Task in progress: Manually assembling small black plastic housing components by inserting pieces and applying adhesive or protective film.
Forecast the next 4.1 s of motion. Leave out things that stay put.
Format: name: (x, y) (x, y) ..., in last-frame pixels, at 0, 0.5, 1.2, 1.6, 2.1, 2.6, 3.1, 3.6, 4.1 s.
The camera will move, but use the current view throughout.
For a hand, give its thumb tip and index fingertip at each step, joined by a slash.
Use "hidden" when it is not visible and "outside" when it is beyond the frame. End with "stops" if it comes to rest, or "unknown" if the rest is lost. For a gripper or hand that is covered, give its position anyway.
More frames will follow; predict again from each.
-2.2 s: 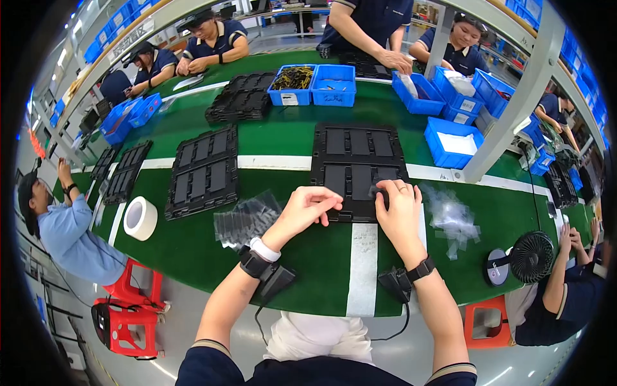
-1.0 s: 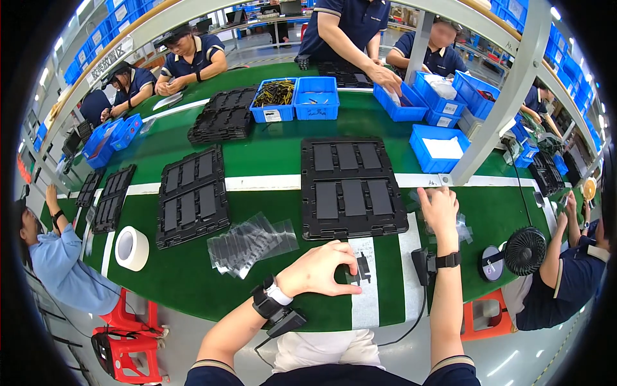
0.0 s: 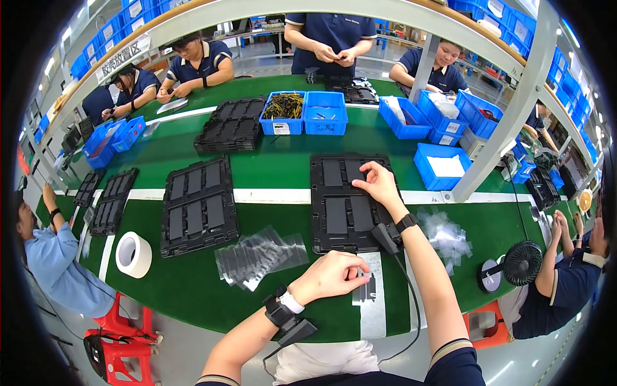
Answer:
black rectangular plastic housing: (354, 171) (351, 227) (361, 250) (361, 249) (361, 250) (363, 249) (362, 250) (371, 247) (371, 248)
left hand: (366, 281)/(366, 273) (333, 225)/(342, 219) (351, 248)/(350, 238) (350, 247)/(349, 240) (352, 249)/(353, 238) (350, 247)/(353, 239) (350, 248)/(353, 238) (366, 259)/(372, 252) (364, 260)/(372, 255)
right hand: (354, 182)/(360, 170) (357, 258)/(358, 240) (366, 248)/(367, 238) (367, 248)/(369, 242) (363, 252)/(365, 239) (367, 249)/(370, 240) (365, 249)/(368, 243) (371, 250)/(379, 226) (376, 255)/(379, 232)

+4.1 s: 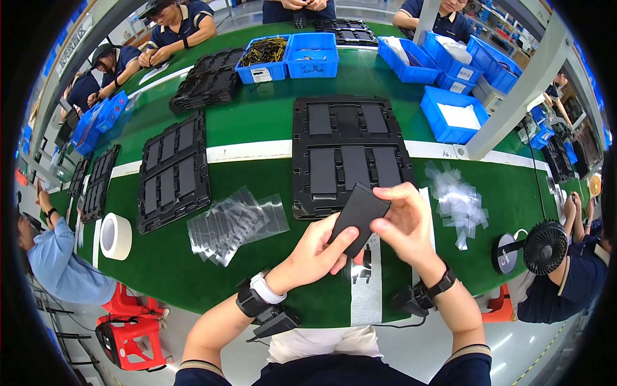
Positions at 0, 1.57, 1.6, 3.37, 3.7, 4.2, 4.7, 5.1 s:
black rectangular plastic housing: (359, 218) (388, 278) (387, 277) (354, 216) (353, 230) (356, 237) (361, 231) (359, 223)
clear film sheet for black adhesive strips: (359, 266) (359, 278) (358, 278) (358, 196) (356, 189) (364, 196) (366, 190) (370, 199)
left hand: (355, 229)/(367, 222) (358, 282)/(359, 265) (358, 282)/(359, 265) (346, 214)/(343, 198) (349, 216)/(344, 201) (353, 224)/(350, 208) (345, 216)/(347, 204) (347, 224)/(346, 215)
right hand: (370, 223)/(374, 193) (388, 298)/(381, 279) (388, 298)/(381, 279) (369, 213)/(370, 205) (376, 213)/(385, 216) (369, 218)/(366, 213) (360, 227)/(355, 218) (358, 227)/(354, 217)

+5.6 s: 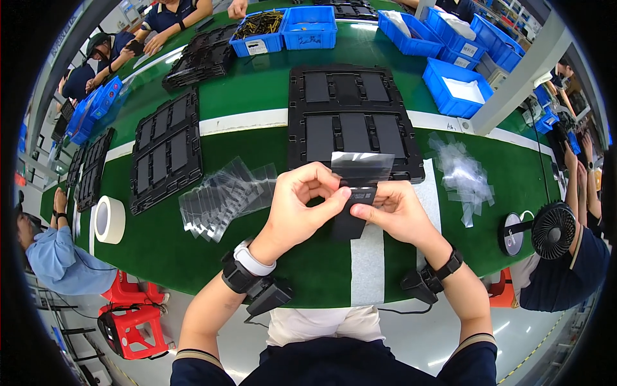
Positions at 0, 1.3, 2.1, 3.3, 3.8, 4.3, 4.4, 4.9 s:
black rectangular plastic housing: (353, 210) (355, 185) (353, 191) (357, 198) (365, 118) (349, 86) stops
clear film sheet for black adhesive strips: (362, 167) (340, 254) stops
left hand: (346, 191)/(342, 188) (359, 198)/(364, 180) (354, 199)/(352, 168) (348, 197)/(349, 158) (341, 175)/(324, 139) (357, 178)/(354, 160) (348, 175)/(346, 159) (122, 217)/(104, 200)
right hand: (353, 212)/(346, 199) (375, 186)/(377, 161) (389, 173)/(376, 169) (366, 189)/(365, 169) (370, 126)/(384, 103) (359, 118)/(357, 97) (352, 148)/(346, 122) (360, 154)/(354, 150)

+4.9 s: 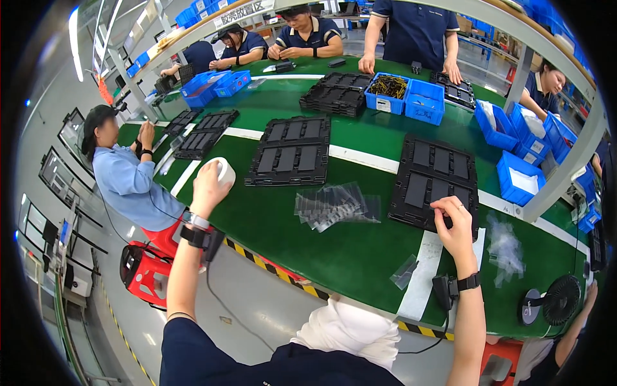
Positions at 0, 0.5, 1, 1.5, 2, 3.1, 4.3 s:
roll of white masking tape: (220, 175) (312, 160) (409, 189) (413, 189) (413, 195) (406, 205) (382, 200)
left hand: (227, 183)/(218, 161) (315, 189)/(307, 172) (407, 224)/(406, 208) (411, 223)/(412, 208) (409, 230)/(410, 211) (397, 225)/(394, 210) (373, 195)/(367, 191)
right hand: (438, 210)/(435, 206) (430, 212)/(429, 208) (419, 213)/(427, 198) (422, 209)/(429, 201) (426, 207)/(430, 201) (416, 210)/(419, 205) (411, 210)/(422, 208)

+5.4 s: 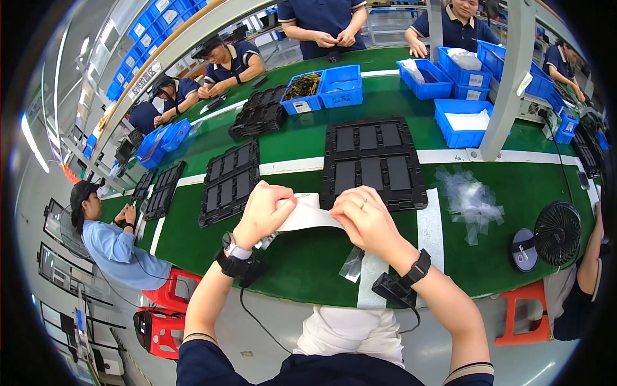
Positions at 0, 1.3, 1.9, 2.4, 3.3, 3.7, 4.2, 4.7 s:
roll of white masking tape: (297, 207) (179, 221) stops
piece of white masking tape: (313, 218) (336, 213) (354, 201) (364, 213) (357, 185) (381, 174) (373, 184) (407, 175)
left hand: (293, 204)/(287, 204) (185, 220)/(178, 219) (347, 201)/(342, 188) (363, 224)/(363, 203) (347, 205)/(350, 176) (345, 227)/(339, 159) (332, 262)/(329, 156) unknown
right hand: (337, 215)/(338, 211) (350, 204)/(342, 198) (364, 197)/(360, 165) (374, 197)/(369, 177) (364, 205)/(359, 186) (388, 188)/(400, 159) (383, 196)/(376, 180) (418, 184)/(417, 161)

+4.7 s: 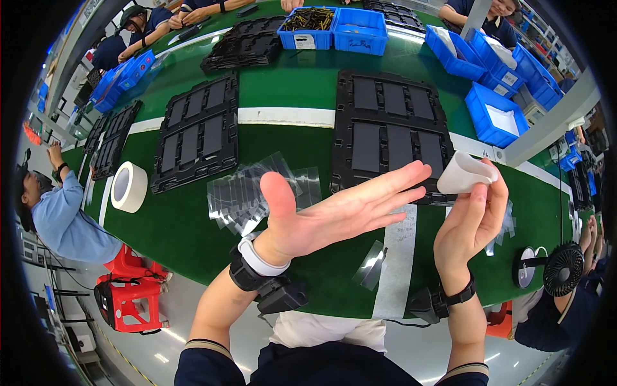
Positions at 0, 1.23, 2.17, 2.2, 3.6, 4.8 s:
piece of white masking tape: (465, 174) (364, 198) (435, 150) (435, 150) (420, 152) (417, 152)
right hand: (477, 190)/(480, 161) (380, 216)/(370, 201) (454, 150)/(443, 135) (453, 149)/(442, 135) (439, 146)/(428, 138) (433, 146)/(424, 138)

